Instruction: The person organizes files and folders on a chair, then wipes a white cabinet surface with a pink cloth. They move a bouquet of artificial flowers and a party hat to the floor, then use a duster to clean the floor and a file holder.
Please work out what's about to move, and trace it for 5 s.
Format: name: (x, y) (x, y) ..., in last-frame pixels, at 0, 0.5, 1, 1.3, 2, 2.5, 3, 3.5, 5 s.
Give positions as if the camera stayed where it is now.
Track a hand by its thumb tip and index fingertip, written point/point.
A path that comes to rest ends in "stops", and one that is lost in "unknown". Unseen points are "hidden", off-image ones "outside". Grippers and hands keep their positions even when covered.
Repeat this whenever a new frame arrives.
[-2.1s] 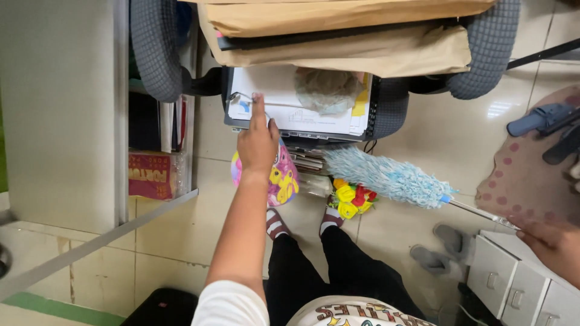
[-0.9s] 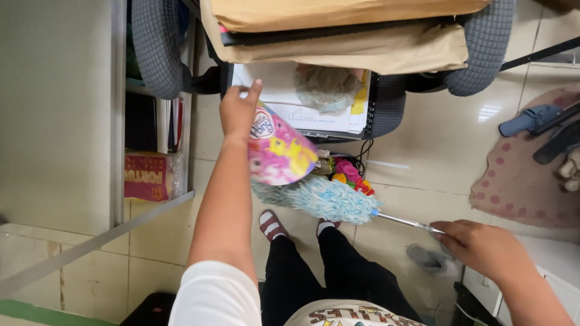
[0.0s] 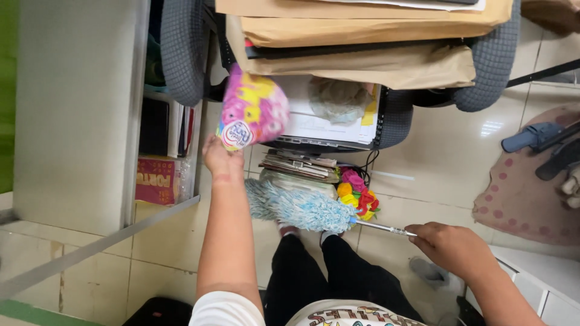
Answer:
pink cartoon party hat: (254, 109) (258, 95) (279, 94) (275, 91) (275, 91) (275, 91) (275, 91) hidden hidden
light blue fluffy duster with metal handle: (306, 208) (309, 173) (312, 167) (322, 157) (399, 186) (325, 218) (390, 205) (424, 173) (309, 166)
dark blue file holder filled with folders: (301, 172) (301, 172) (301, 172) (301, 172) (301, 172) (301, 172) (301, 172) (301, 172) (272, 185)
left hand: (217, 134)/(213, 129) (226, 126)/(224, 120) (252, 113)/(223, 113) (235, 131)/(215, 140) (353, 251)/(349, 245) (367, 277)/(359, 266) (360, 263)/(352, 258) (377, 221)/(356, 220) (246, 197)/(232, 197)
right hand: (414, 239)/(406, 227) (406, 220)/(404, 209) (409, 202)/(408, 193) (429, 187)/(428, 179) (493, 213)/(480, 199) (452, 241)/(424, 223) (529, 246)/(514, 234) (553, 230)/(557, 225) (351, 198)/(356, 201)

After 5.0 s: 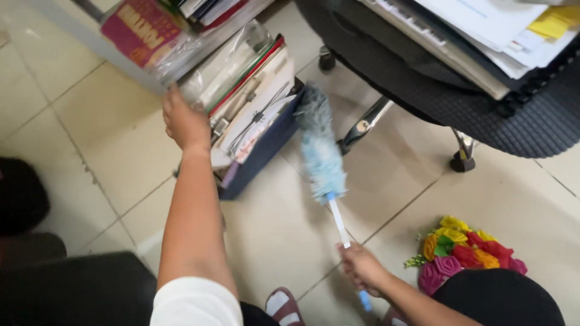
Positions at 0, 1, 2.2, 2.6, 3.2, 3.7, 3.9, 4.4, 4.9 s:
light blue fluffy duster with metal handle: (321, 149) (310, 157) (314, 191) (345, 130) (360, 122) (261, 176) (239, 156) (272, 171) (239, 111)
dark blue file holder filled with folders: (246, 113) (221, 178) (244, 146) (185, 174) (185, 174) (185, 174) (185, 174) (173, 144) (191, 119)
left hand: (200, 106)/(181, 86) (207, 207)/(177, 189) (208, 131)/(186, 139) (154, 220)/(147, 212) (195, 214)/(193, 209) (197, 226)/(203, 223) (202, 208)/(207, 204) (216, 191)/(216, 185) (235, 182)/(226, 166)
right hand: (341, 242)/(345, 253) (435, 225)/(437, 223) (377, 213)/(378, 188) (401, 136)/(405, 123) (415, 139)/(438, 132) (328, 175)/(332, 167) (310, 176)/(320, 170) (336, 191)/(343, 185) (340, 158)/(344, 162)

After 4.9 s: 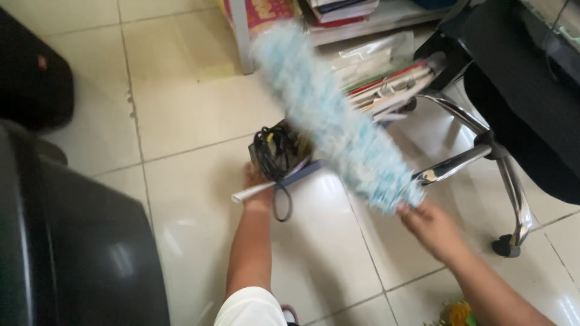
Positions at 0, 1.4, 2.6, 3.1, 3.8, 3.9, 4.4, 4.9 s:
light blue fluffy duster with metal handle: (337, 125) (322, 217) (314, 227) (276, 269) (296, 203) (309, 200) outside (359, 268)
dark blue file holder filled with folders: (349, 107) (342, 183) stops
left hand: (272, 179)/(273, 161) (329, 253)/(319, 226) (321, 265)/(317, 260) (324, 255)/(319, 231) (327, 238)/(334, 213) (327, 240)/(332, 213) (310, 259)/(306, 251) (270, 223)/(249, 219)
right hand: (400, 209)/(399, 215) (374, 231)/(372, 218) (367, 219)/(366, 213) (357, 216)/(362, 212) (363, 192)/(369, 186) (376, 195)/(377, 190) (480, 293)/(486, 294) (392, 231)/(390, 229)

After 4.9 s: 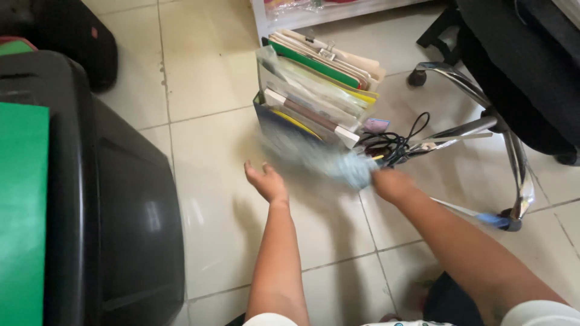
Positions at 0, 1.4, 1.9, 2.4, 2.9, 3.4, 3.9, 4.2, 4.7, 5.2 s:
light blue fluffy duster with metal handle: (322, 160) (339, 224) (292, 234) stops
dark blue file holder filled with folders: (317, 100) (314, 134) (313, 141) (314, 145) (293, 146) stops
colorful artificial flower bouquet: hidden (438, 296) (470, 307) (407, 277) (353, 214) (358, 187) (442, 180) (434, 182) (395, 153) (375, 157)
left hand: (267, 164)/(249, 160) (299, 192)/(291, 178) (301, 212)/(293, 188) (301, 217)/(292, 188) (312, 234)/(310, 205) (377, 236)/(375, 213) (424, 237)/(434, 216) (424, 241)/(405, 197) (356, 242)/(345, 208) (364, 236)/(337, 195)
right hand: (380, 181)/(379, 180) (395, 247)/(396, 240) (440, 323)/(434, 286) (403, 265)/(403, 261) (380, 209)/(381, 206) (398, 197)/(404, 184) (455, 228)/(459, 203) (454, 227)/(464, 211) (391, 173)/(410, 164) (395, 150)/(394, 148)

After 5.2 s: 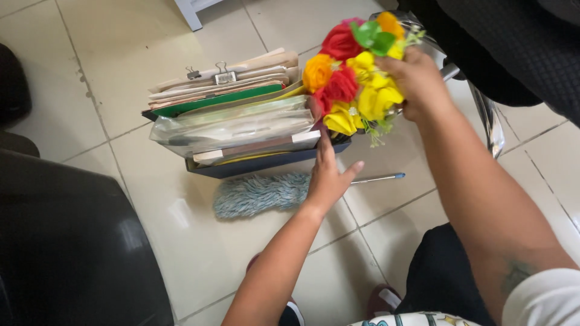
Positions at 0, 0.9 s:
colorful artificial flower bouquet: (358, 77) (427, 49)
left hand: (360, 164)/(322, 128) (340, 75)/(324, 56)
right hand: (379, 58)/(378, 55) (467, 82)/(484, 70)

